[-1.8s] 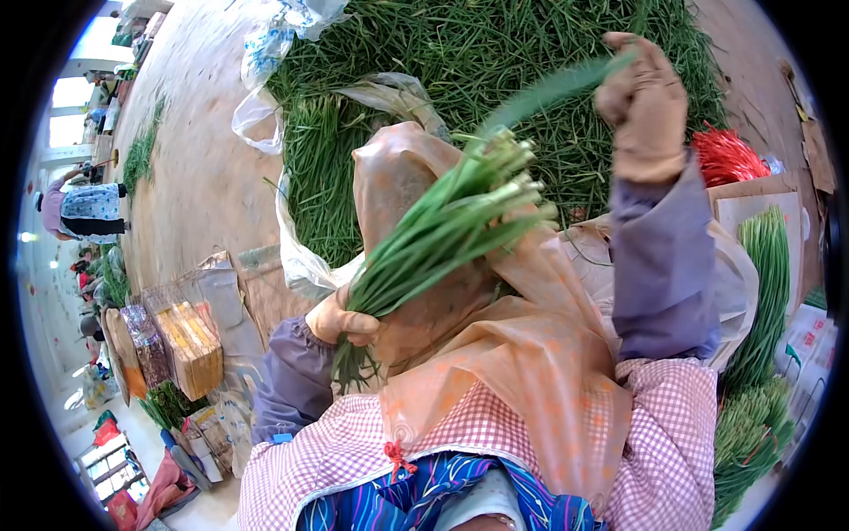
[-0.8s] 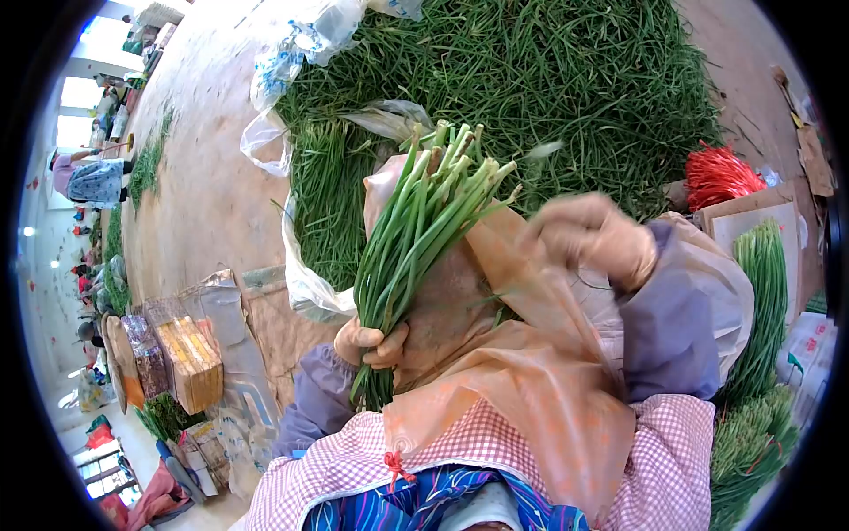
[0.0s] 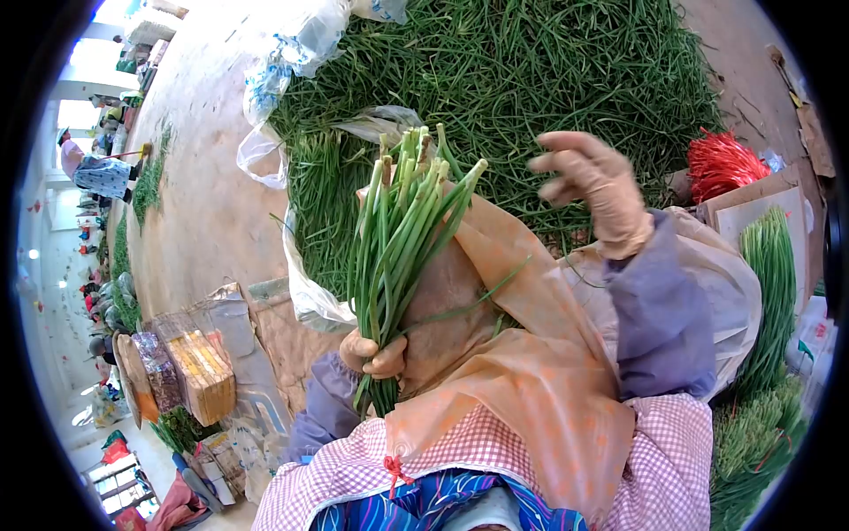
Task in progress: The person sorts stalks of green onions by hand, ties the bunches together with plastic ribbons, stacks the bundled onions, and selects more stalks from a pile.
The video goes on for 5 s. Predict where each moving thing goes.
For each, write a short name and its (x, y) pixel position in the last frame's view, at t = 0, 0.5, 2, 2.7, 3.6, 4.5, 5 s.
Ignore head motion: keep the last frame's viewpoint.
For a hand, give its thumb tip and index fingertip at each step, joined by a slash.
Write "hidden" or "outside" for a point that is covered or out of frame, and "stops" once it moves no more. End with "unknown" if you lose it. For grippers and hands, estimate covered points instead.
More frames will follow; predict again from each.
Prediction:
bunch of green onions: (395, 246) (408, 253) (414, 266) (410, 255) (426, 270) (432, 262) (428, 263)
left hand: (366, 346)/(401, 314) (369, 348)/(401, 318) (378, 351)/(406, 327) (376, 345)/(407, 317) (392, 356)/(407, 316) (384, 347)/(412, 322) (390, 349)/(411, 318)
right hand: (555, 150)/(546, 136) (489, 172)/(473, 170) (557, 95)/(548, 114) (472, 216)/(486, 179) (461, 164)/(469, 157) (498, 144)/(479, 155) (498, 158)/(488, 137)

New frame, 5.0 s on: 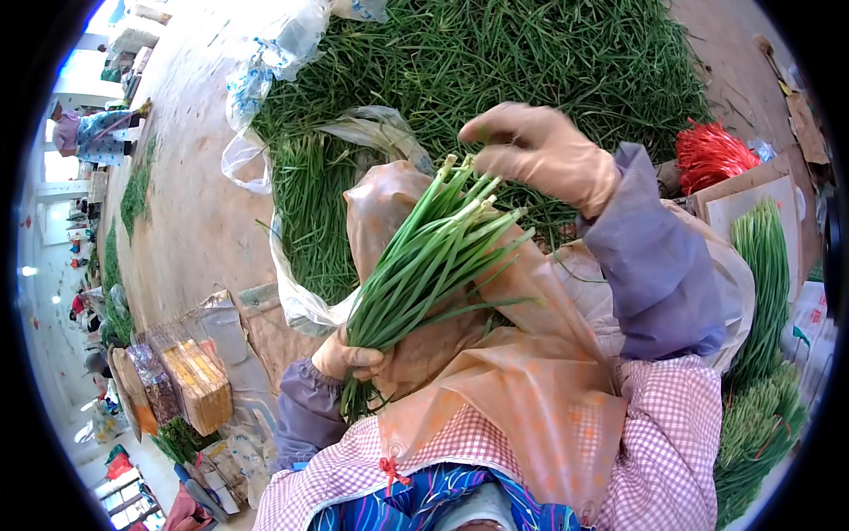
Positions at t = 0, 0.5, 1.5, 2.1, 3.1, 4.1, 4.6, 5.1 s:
bunch of green onions: (414, 268) (407, 266) (399, 260) (392, 261) (397, 266) (508, 313) (505, 309) (500, 310)
left hand: (378, 356)/(399, 323) (368, 356)/(397, 331) (363, 357)/(400, 328) (361, 358)/(394, 340) (390, 365)/(400, 328) (531, 340)/(543, 250) (531, 335)/(531, 261) (524, 334)/(526, 264)
right hand: (480, 160)/(469, 139) (520, 128)/(508, 157) (567, 87)/(554, 89) (519, 281)/(499, 244) (562, 193)/(531, 182) (624, 171)/(555, 176) (558, 261)/(559, 253) (641, 187)/(633, 176)

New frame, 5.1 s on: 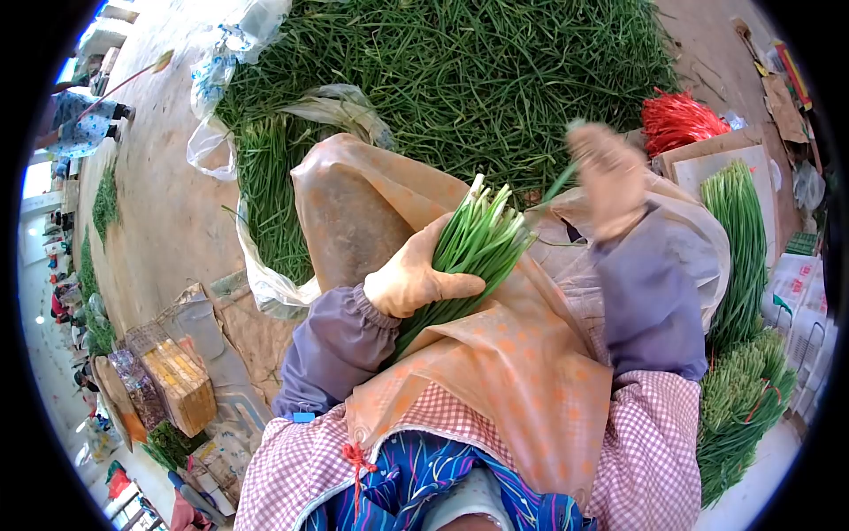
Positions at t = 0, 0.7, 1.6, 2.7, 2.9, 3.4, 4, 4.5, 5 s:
bunch of green onions: (462, 265) (452, 271) (595, 161) (673, 114) (739, 116) (780, 228) (759, 249) (756, 260) (752, 253)
left hand: (486, 287)/(486, 219) (479, 281)/(492, 226) (441, 275)/(454, 246) (687, 106)/(668, 59) (768, 106)/(747, 67) (740, 135)/(732, 127) (747, 183)/(748, 167) (720, 242)/(765, 239) (720, 227)/(759, 232)
right hand: (601, 141)/(592, 130) (592, 175)/(553, 144) (746, 95)/(737, 84) (660, 171)/(725, 111) (704, 195)/(753, 126) (780, 277)/(800, 237) (721, 257)/(768, 228) (718, 245)/(764, 231) (702, 274)/(702, 283)

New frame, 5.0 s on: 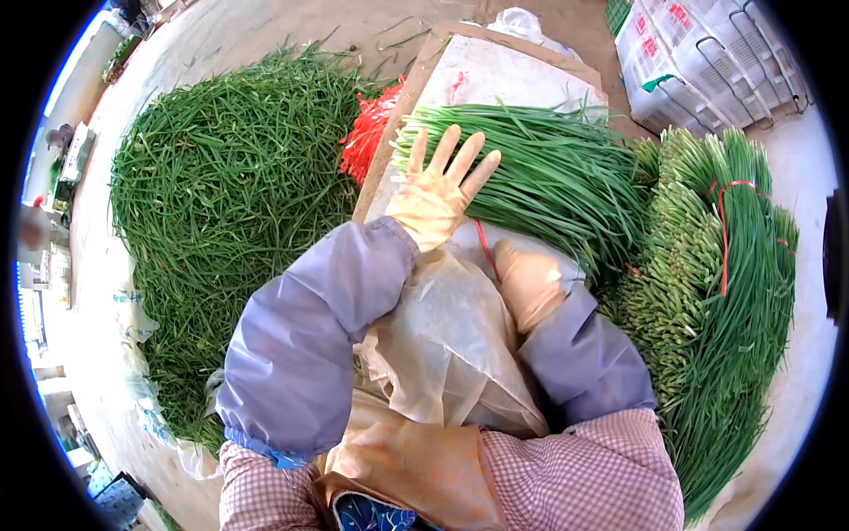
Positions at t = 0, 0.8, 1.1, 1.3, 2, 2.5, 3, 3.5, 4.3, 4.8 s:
bunch of green onions: (520, 173) (507, 167) (513, 166) (513, 166) (482, 208) (471, 213) (471, 213) (471, 213) (492, 234) (471, 226)
red plastic ribbon: (483, 242) (483, 242) (483, 242) (483, 242) (483, 242) (417, 117) (383, 267) (430, 201) (451, 159) (432, 162)
left hand: (460, 207)/(495, 152) (473, 207)/(496, 170) unknown
right hand: (492, 269)/(506, 270) (501, 110)/(514, 96) (544, 71)/(546, 72) outside (462, 132)/(468, 148) (448, 119)/(459, 116) (500, 137)/(501, 134) (480, 149)/(478, 142) (478, 171)/(470, 161) (467, 174)/(469, 168)

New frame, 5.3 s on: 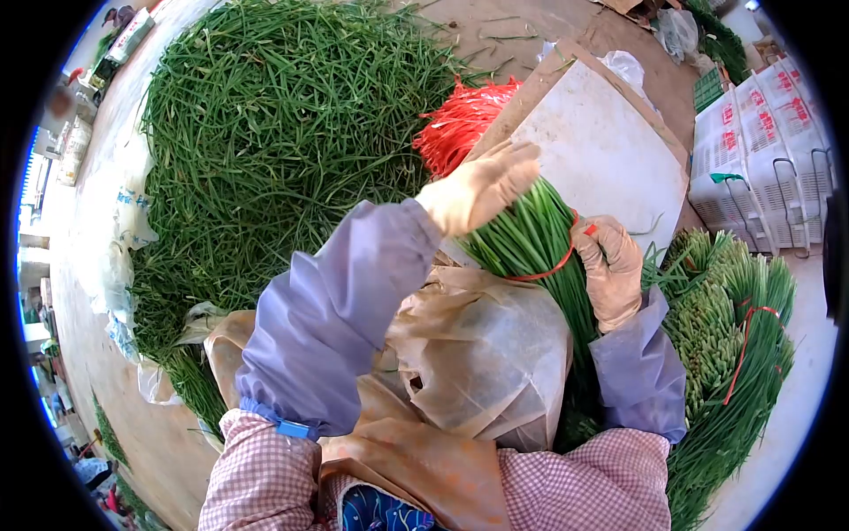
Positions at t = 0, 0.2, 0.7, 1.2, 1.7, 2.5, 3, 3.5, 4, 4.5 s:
bunch of green onions: (544, 252) (542, 254) (550, 258) (552, 258) (551, 256) (555, 250) (582, 268) (600, 242) (615, 234) (610, 236)
red plastic ribbon: (560, 263) (560, 264) (561, 267) (560, 262) (574, 261) (578, 261) (601, 261) (569, 268) (617, 302) (578, 270)
left hand: (520, 143)/(522, 145) (513, 160)/(526, 153) (496, 218)/(519, 206) (497, 242)/(503, 228) (512, 216)/(499, 207) (539, 158)/(536, 138) (539, 294)/(578, 208) (549, 257)/(562, 193) (553, 247)/(618, 206) (566, 222)/(593, 181)
right hand: (575, 239)/(581, 238) (576, 239)/(581, 240) (578, 234)/(580, 238) (571, 238)/(575, 239) (585, 249)/(588, 247) (587, 252)/(590, 252) (631, 233)/(632, 235) (565, 328)/(557, 336) (658, 291)/(636, 304) (600, 288)/(594, 298)

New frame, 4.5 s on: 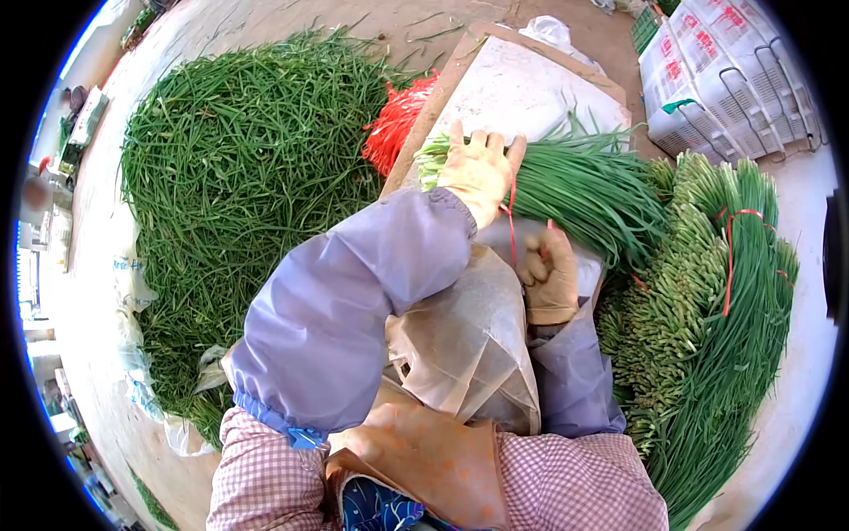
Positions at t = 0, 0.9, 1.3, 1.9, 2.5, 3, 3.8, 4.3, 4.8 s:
bunch of green onions: (550, 183) (556, 99) (556, 170) (526, 146) (535, 165) (529, 170) stops
red plastic ribbon: (512, 216) hidden hidden hidden (475, 205) stops
left hand: (498, 181)/(514, 137) (511, 236)/(453, 76) (489, 180)/(479, 114) (480, 138)/(477, 120) (459, 174)/(472, 128) (449, 190)/(466, 133) stops
right hand: (546, 231)/(543, 242) (546, 182)/(544, 164) (476, 226)/(472, 202) (521, 164)/(512, 193) (487, 267)/(490, 253) (600, 228)/(601, 226) (613, 197)/(610, 194) (595, 192)/(590, 190) (611, 201)/(611, 204)

